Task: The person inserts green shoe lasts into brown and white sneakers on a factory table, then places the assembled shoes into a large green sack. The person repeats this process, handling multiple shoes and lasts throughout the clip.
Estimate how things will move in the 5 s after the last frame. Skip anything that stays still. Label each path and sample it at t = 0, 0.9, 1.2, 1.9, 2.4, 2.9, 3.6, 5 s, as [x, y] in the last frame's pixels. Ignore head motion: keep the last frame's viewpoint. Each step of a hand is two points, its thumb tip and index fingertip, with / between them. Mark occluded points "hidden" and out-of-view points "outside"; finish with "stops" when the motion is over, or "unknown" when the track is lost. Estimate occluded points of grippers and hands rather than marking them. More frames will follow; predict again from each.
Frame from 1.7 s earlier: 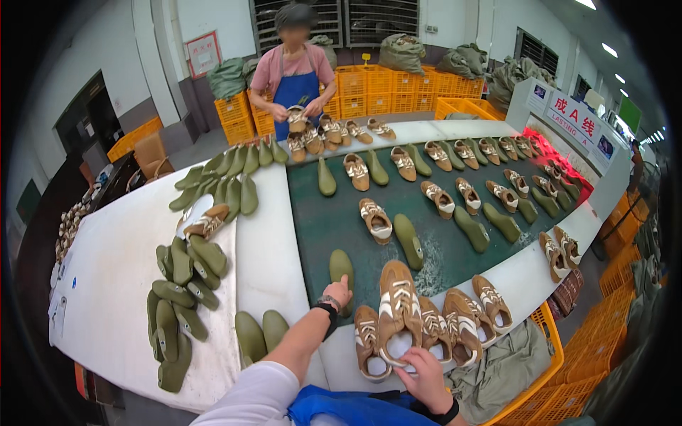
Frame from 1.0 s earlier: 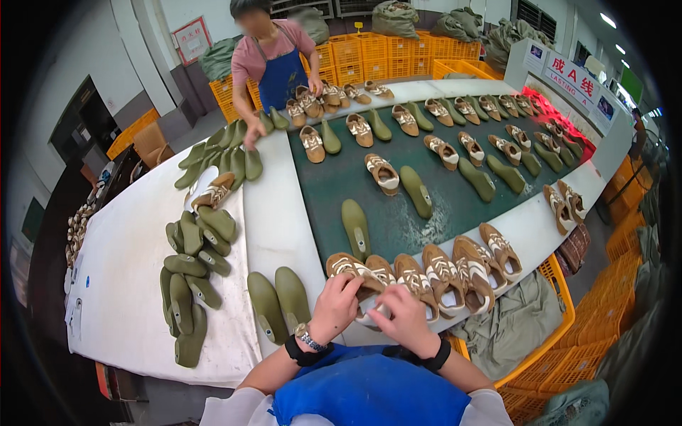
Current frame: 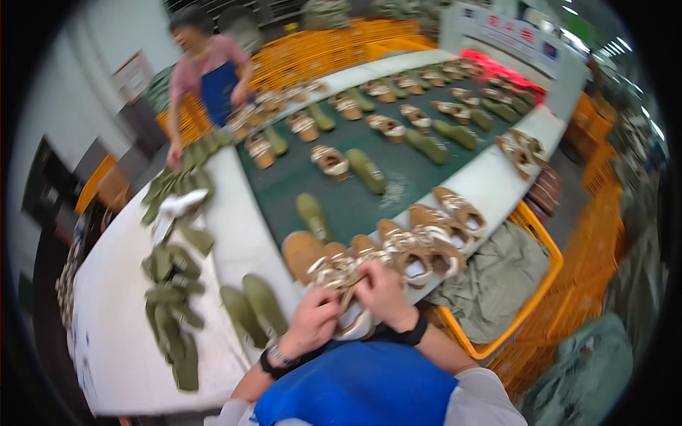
brown and white sneaker: [325, 279] [344, 275] [307, 268] [290, 190] [297, 181] stops
green shoe last: [264, 305] [264, 305] [264, 305] [264, 305] [274, 301] [288, 282] [296, 272] [296, 272]
green shoe last: [242, 315] [242, 315] [242, 315] [243, 312] [262, 305] [279, 300] [282, 292] [282, 292]
green shoe last: [186, 314] [186, 314] [186, 314] [186, 314] [186, 314] [184, 312] [259, 326] [259, 326]
green shoe last: [185, 364] [185, 364] [185, 364] [185, 364] [185, 364] [185, 364] [185, 364] [171, 322]
left hand: [329, 313]/[333, 311] [326, 283]/[322, 263] [295, 276]/[281, 255] [279, 323]/[259, 316] [281, 320]/[264, 308] [202, 309]/[184, 306] [204, 337]/[181, 329] [200, 330]/[180, 319]
right hand: [358, 278]/[360, 266] [347, 289]/[347, 279] [330, 321]/[321, 300] [299, 202]/[294, 190] [283, 311]/[272, 291] [288, 314]/[280, 293] [291, 307]/[284, 287] [285, 305]/[283, 285]

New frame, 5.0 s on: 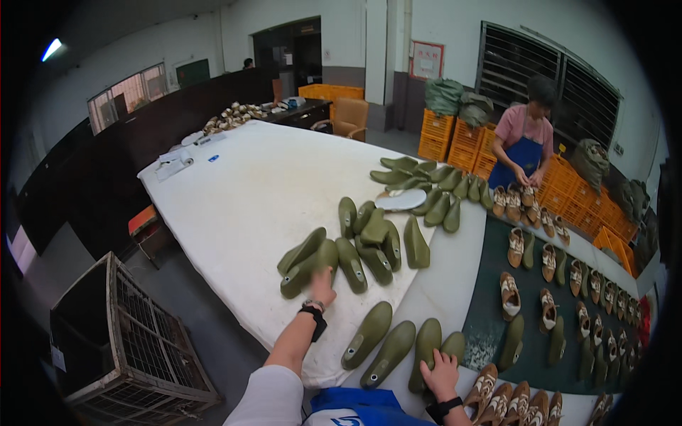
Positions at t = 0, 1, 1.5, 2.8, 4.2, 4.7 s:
green shoe last: [452, 353] [452, 353] [451, 354] [477, 340] [501, 321] [501, 321]
green shoe last: [324, 264] [354, 325] stops
green shoe last: [298, 277] [309, 270] [311, 268] [340, 323] stops
green shoe last: [302, 250] [304, 247] [310, 244] [329, 298] stops
brown and white sneaker: [481, 391] [481, 391] [481, 391] [481, 391] [480, 395] [494, 382]
left hand: [331, 294]/[329, 268] [301, 285]/[289, 266] [309, 260]/[298, 247] [416, 391]/[428, 372] [460, 402]/[480, 390] [479, 414]/[494, 402]
right hand: [422, 365]/[436, 351] [422, 365]/[438, 352] [425, 368]/[439, 354] [488, 341]/[489, 333] outside/[492, 423] [484, 417]/[486, 419]

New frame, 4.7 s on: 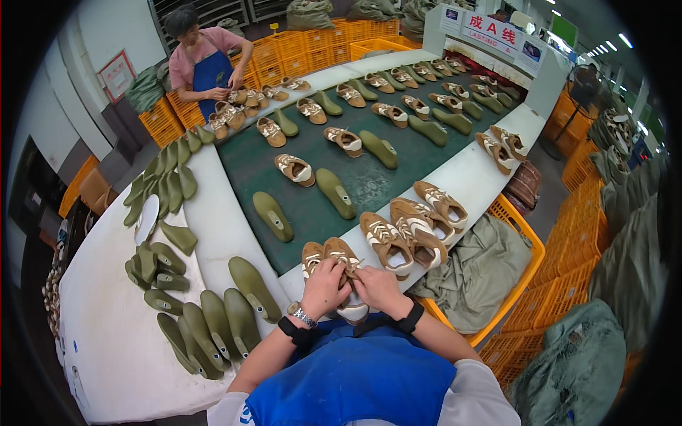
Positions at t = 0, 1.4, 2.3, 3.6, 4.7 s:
brown and white sneaker: [345, 275] [336, 273] [331, 274] [245, 193] [245, 193]
brown and white sneaker: [313, 262] [313, 262] [313, 262] [313, 262] [335, 267]
left hand: [347, 285]/[344, 265] [330, 284]/[321, 266] [314, 281]/[306, 264] [288, 317]/[277, 305] [275, 320]/[266, 305]
right hand: [356, 281]/[361, 280] [343, 287]/[338, 274] [344, 295]/[336, 280] [282, 238]/[274, 233] [359, 272]/[354, 259]

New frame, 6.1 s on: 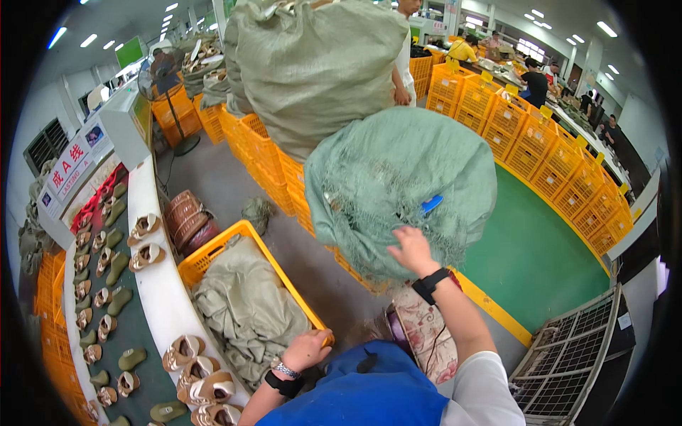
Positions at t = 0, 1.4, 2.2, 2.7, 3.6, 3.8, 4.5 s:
large green woven sack: [400, 192] [405, 183] [408, 180] [406, 180] [395, 197] [403, 208] [423, 221]
brown and white sneaker: hidden hidden [411, 189] [381, 203] [349, 244] stops
left hand: [328, 349]/[328, 332] [338, 156]/[349, 155] [380, 198]/[378, 189] [360, 180]/[366, 171] [355, 92]/[361, 90] [346, 95]/[352, 96] [394, 141]/[407, 135]
right hand: [390, 250]/[397, 237] [424, 194]/[433, 190] [430, 177]/[436, 167] [418, 178]/[420, 170] [486, 233]/[489, 226] [541, 237]/[537, 231] [536, 217]/[537, 214]

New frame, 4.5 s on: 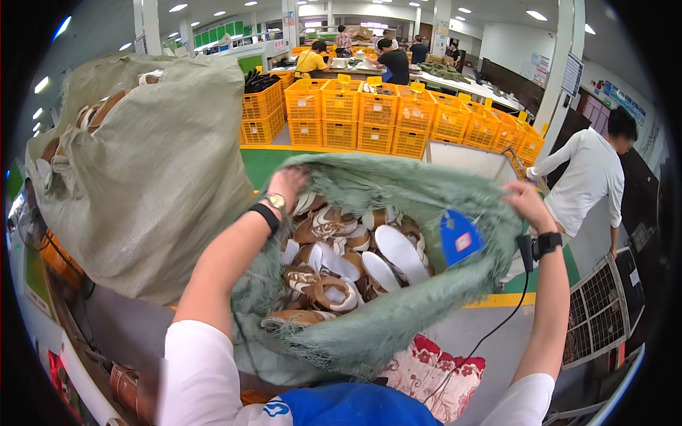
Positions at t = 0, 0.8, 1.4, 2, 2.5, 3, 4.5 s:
large green woven sack: [373, 266] [345, 247] [341, 228] [344, 239] [349, 248] [335, 259] [323, 271]
brown and white sneaker: [298, 318] [298, 318] [298, 318] [298, 318] [298, 318] [298, 318] [290, 302]
left hand: [294, 195]/[305, 180] [314, 189]/[300, 183] [320, 192]/[322, 172] [330, 182]/[333, 182] [330, 197]/[327, 188] [331, 218]/[324, 212] [282, 305]/[287, 288]
right hand: [501, 196]/[498, 191] [392, 212]/[392, 213] [371, 216]/[375, 189] [382, 194]/[381, 197] [397, 221]/[404, 206] [417, 289]/[415, 286] [417, 311]/[403, 305]

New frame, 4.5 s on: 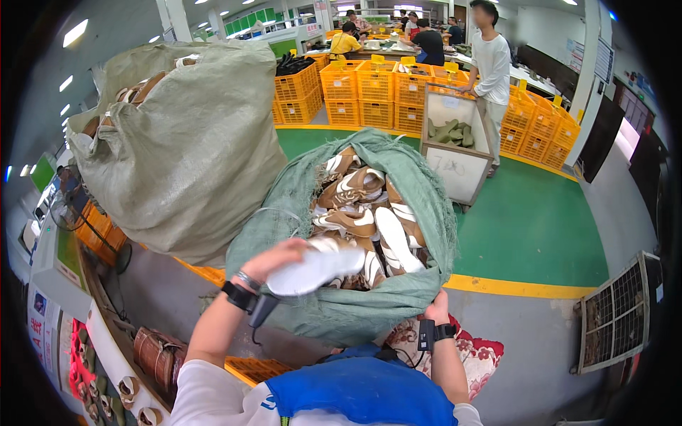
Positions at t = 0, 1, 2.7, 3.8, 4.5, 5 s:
large green woven sack: [346, 236] [317, 250] [332, 226] [356, 213] [355, 211] [366, 218]
left hand: [298, 257]/[306, 245] [237, 289]/[212, 277] [245, 256]/[236, 245] [333, 170]/[323, 179] [338, 151]/[338, 151] [342, 167]/[337, 169]
right hand: [432, 281]/[420, 275] [431, 276]/[438, 266] [315, 169]/[318, 159] [384, 156]/[389, 141] [382, 178]/[379, 179] [398, 170]/[405, 171]

